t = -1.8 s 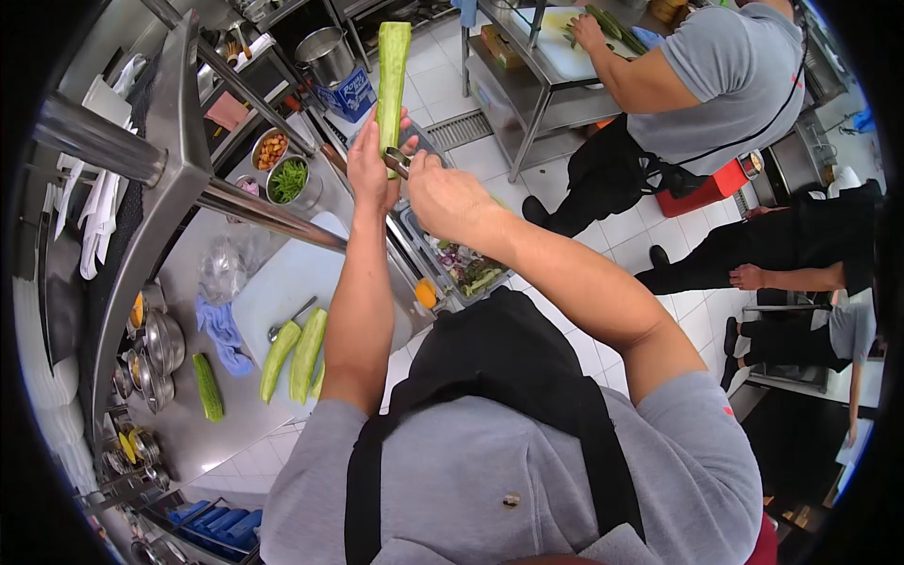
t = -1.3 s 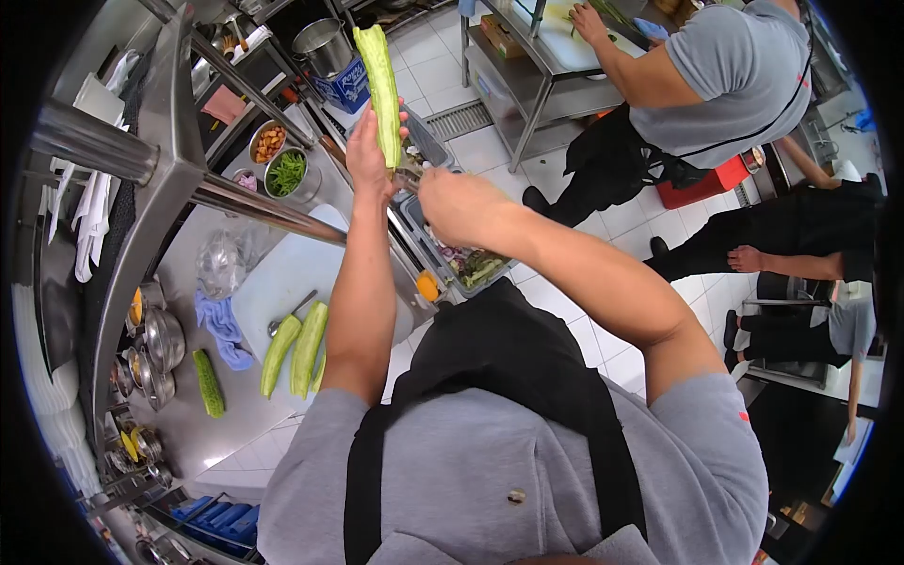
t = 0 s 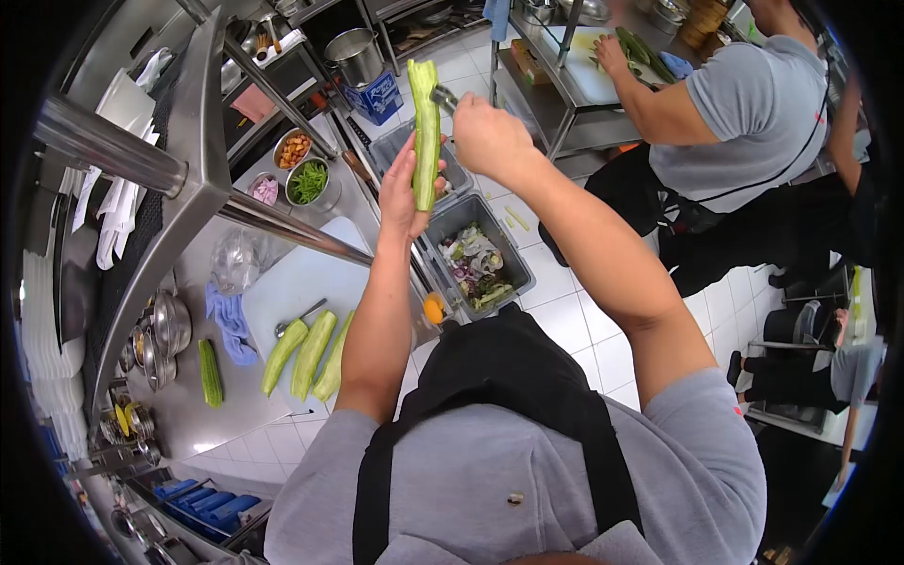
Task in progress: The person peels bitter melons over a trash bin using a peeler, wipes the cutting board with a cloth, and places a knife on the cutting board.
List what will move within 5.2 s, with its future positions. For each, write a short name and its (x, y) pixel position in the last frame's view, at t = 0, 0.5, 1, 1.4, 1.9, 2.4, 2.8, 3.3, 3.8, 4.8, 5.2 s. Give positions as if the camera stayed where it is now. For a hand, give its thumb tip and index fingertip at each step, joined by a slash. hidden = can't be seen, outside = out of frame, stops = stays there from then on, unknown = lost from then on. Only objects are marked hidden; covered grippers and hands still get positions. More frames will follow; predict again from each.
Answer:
metal tongs used as a peeler: (448, 102) (543, 259) (523, 287) (498, 348) (346, 369) (246, 358) (274, 383) (328, 401) (467, 234) (429, 248) (457, 210)
slender bitter melon half: (425, 136) (406, 280) (247, 360) (248, 338) (226, 363) stops
bunch of three hollowed bitter melon halves: (311, 355) (311, 355) (311, 355) (311, 355) (324, 350) (243, 358) stops
wide bitter melon half: (210, 371) (210, 371) (210, 371) (210, 371) (210, 371) (210, 371) (208, 365) (283, 376) (446, 231) (430, 197) (403, 163)
left hand: (413, 151)/(422, 130) (386, 321)/(385, 297) (243, 390)/(242, 387) (233, 364)/(221, 359) (299, 367)/(283, 349) (233, 367)/(223, 360) (215, 380)/(197, 373) (249, 392)/(272, 371) (433, 230)/(438, 200) (411, 185)/(425, 175) (395, 165)/(394, 145)
right hand: (462, 129)/(476, 110) (548, 267)/(541, 263) (532, 299)/(531, 297) (495, 358)/(500, 358) (324, 362)/(341, 361) (240, 368)/(249, 352) (270, 397)/(282, 389) (318, 415)/(319, 388) (487, 267)/(489, 260) (444, 265)/(443, 266) (479, 229)/(475, 219)

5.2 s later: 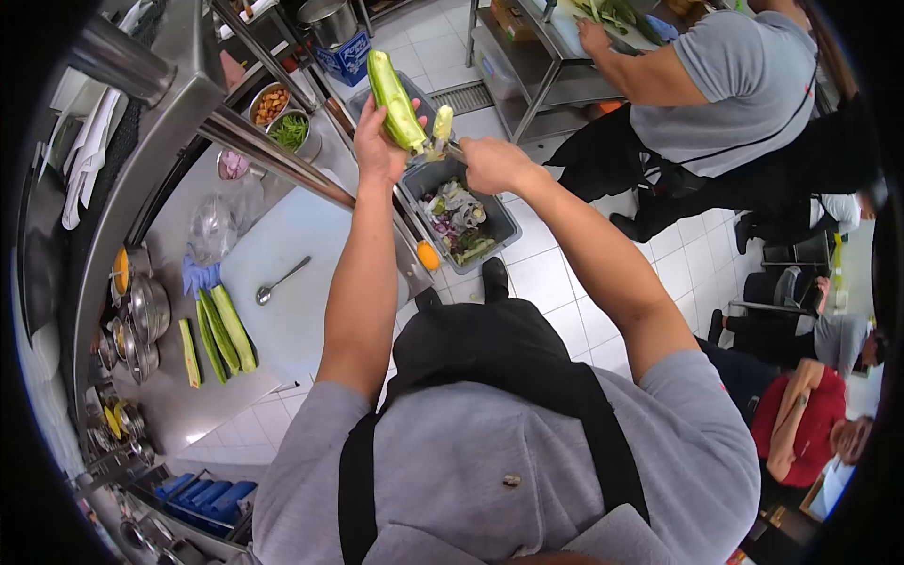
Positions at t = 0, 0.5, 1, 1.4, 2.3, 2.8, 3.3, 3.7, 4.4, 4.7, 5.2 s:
metal tongs used as a peeler: (452, 150) (457, 141) (484, 146) (440, 122) (457, 165) (447, 135) (457, 91) (435, 145) (438, 103) (439, 129) (433, 123)
wide bitter melon half: (394, 103) (424, 79) (411, 111) (424, 100) (416, 87) (420, 95) (419, 102) (412, 95) (421, 103) (415, 91) (417, 75)
left hand: (389, 102)/(386, 84) (442, 116)/(404, 73) (393, 101)/(411, 103) (415, 101)/(412, 86) (412, 92)/(401, 78) (416, 99)/(407, 85) (401, 104)/(426, 88) (394, 102)/(425, 86) (401, 101)/(405, 83) (395, 92)/(401, 74) (400, 76)/(391, 58)
right hand: (476, 169)/(470, 159) (476, 154)/(473, 125) (495, 169)/(495, 154) (456, 145)/(458, 137) (474, 173)/(474, 139) (464, 146)/(466, 115) (471, 122)/(473, 120) (462, 163)/(462, 159) (455, 128)/(458, 129) (463, 165)/(464, 164) (452, 141)/(456, 135)

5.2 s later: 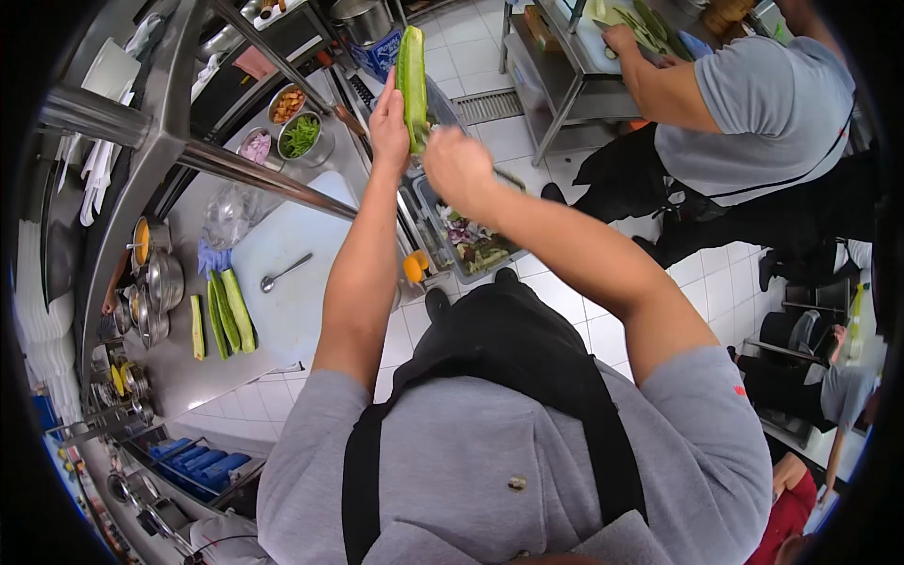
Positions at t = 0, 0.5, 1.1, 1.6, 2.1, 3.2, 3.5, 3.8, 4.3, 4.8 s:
metal tongs used as a peeler: (427, 138) (456, 160) (425, 128) (445, 136) (451, 174) (419, 146) (461, 177) (446, 107) (432, 119) (433, 124)
wide bitter melon half: (412, 89) (387, 96) (391, 106) (396, 112) (390, 123) (394, 93) (390, 98) (411, 139) (397, 96) (406, 87)
left hand: (393, 90)/(389, 71) (372, 94)/(370, 77) (374, 104)/(387, 93) (375, 104)/(393, 100) (367, 110)/(381, 104) (378, 97)/(376, 80) (370, 92)/(390, 85) (401, 107)/(428, 120) (376, 95)/(407, 88) (391, 80)/(407, 77)
right hand: (444, 157)/(450, 151) (466, 174)/(473, 169) (452, 148)/(457, 140) (466, 162)/(472, 152) (469, 183)/(474, 174) (440, 164)/(446, 157) (471, 194)/(472, 190) (456, 127)/(441, 90) (420, 136)/(433, 107) (445, 134)/(454, 122)

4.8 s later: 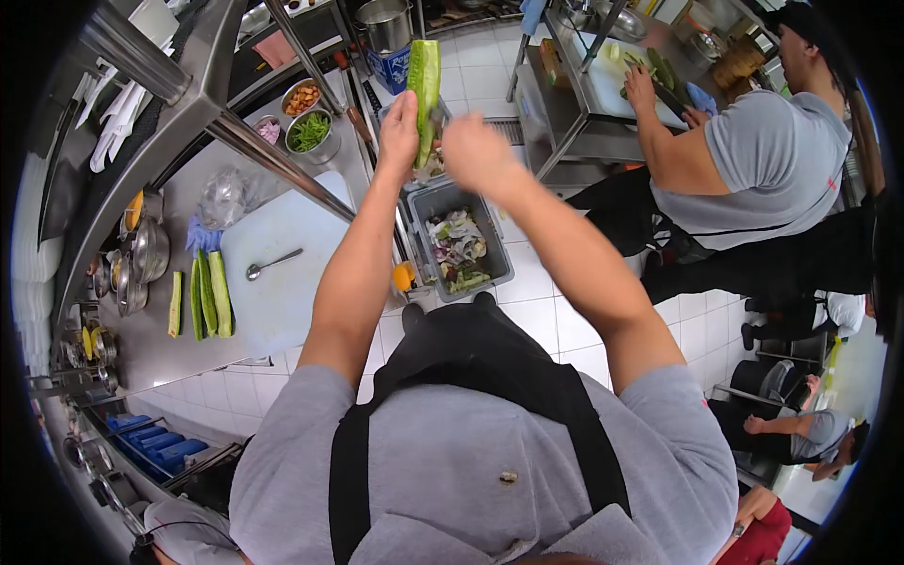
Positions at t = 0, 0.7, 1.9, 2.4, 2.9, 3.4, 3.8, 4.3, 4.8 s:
metal tongs used as a peeler: (444, 141) (438, 150) (438, 149) (458, 123) (447, 76) (464, 161) (460, 200) (486, 277) (491, 337)
wide bitter melon half: (424, 102) (411, 76) (406, 62) (402, 58) (416, 59) (432, 53) (434, 55) (290, 315) (227, 295)
left hand: (412, 92)/(426, 92) (397, 73)/(421, 77) (384, 56)/(433, 55) (384, 50)/(431, 49) (399, 55)/(447, 57) (415, 42)/(454, 47) (421, 44)/(448, 52) (285, 332)/(275, 324) (179, 307)/(160, 298)
right hand: (454, 152)/(463, 142) (452, 182)/(456, 170) (453, 167)/(455, 165) (473, 156)/(474, 151) (461, 116)/(463, 114) (470, 173)/(472, 170) (482, 214)/(481, 204) (483, 279)/(486, 278) (482, 340)/(482, 347)

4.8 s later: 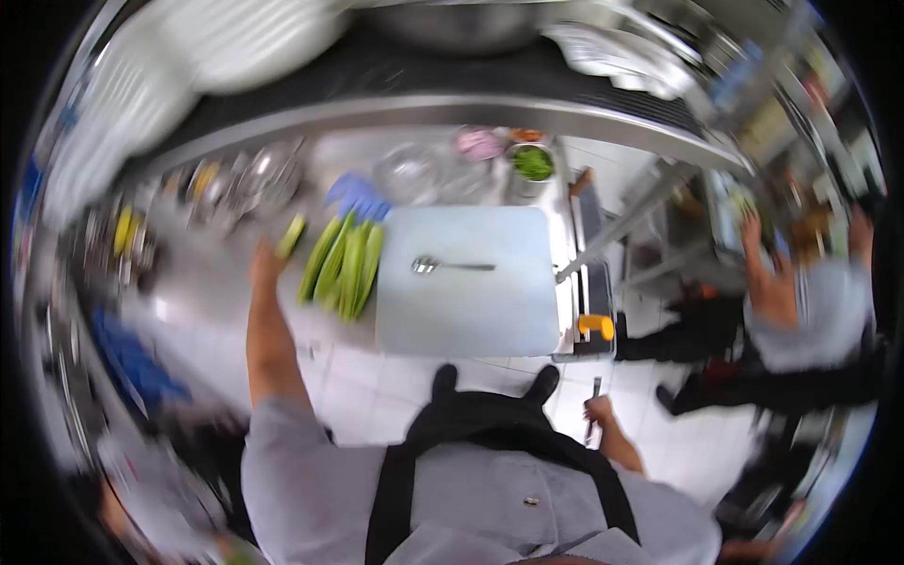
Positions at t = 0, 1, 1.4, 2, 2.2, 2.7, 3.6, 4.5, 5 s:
metal tongs used as a peeler: (593, 403) (652, 360) (730, 222) (682, 244) (677, 251) (680, 239) (679, 245) (676, 244) (687, 243)
pale bitter melon half: (288, 239) (648, 319) (703, 220) (680, 193) (671, 188) (676, 202) (678, 195) (671, 204) (667, 198)
left hand: (286, 255)/(265, 233) (633, 318)/(655, 335) (701, 219)/(704, 222) (676, 188)/(682, 201) (669, 181)/(676, 195) (675, 197)/(675, 199) (675, 195)/(677, 204) (666, 197)/(674, 206) (661, 191)/(669, 202)
right hand: (584, 404)/(583, 409) (648, 360)/(649, 349) (731, 258)/(735, 234) (688, 270)/(688, 258) (684, 282)/(684, 268) (682, 261)/(691, 242) (681, 273)/(688, 255) (681, 267)/(683, 259) (688, 271)/(691, 265)

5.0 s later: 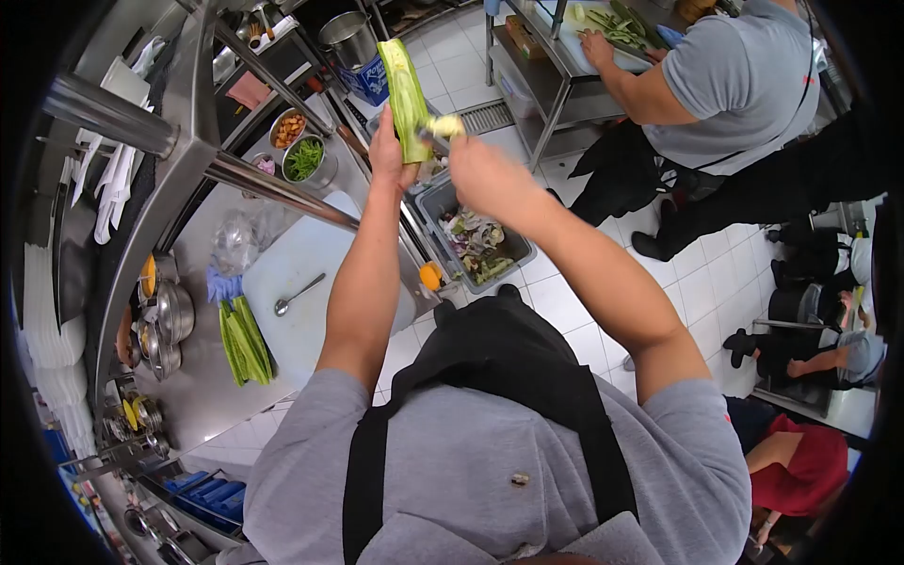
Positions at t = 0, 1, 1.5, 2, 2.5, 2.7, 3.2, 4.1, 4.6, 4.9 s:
metal tongs used as a peeler: (438, 140) (430, 156) (436, 173) (485, 121) (429, 146) (423, 133) (424, 129) (419, 141) (426, 138) (417, 154)
pale bitter melon half: (405, 100) (393, 96) (396, 95) (447, 126) (388, 122) (410, 125) (416, 129) (409, 95) (404, 86) (405, 87)
left hand: (382, 106)/(410, 103) (372, 102)/(407, 97) (373, 99)/(407, 94) (402, 109)/(448, 127) (378, 119)/(399, 113) (392, 120)/(418, 115) (399, 128)/(416, 127) (391, 102)/(411, 92) (383, 92)/(403, 79) (388, 95)/(403, 82)
right hand: (463, 169)/(467, 157) (455, 176)/(460, 164) (465, 182)/(465, 171) (484, 163)/(488, 126) (456, 160)/(455, 136) (448, 165)/(453, 139) (429, 161)/(444, 156) (445, 167)/(446, 163) stops

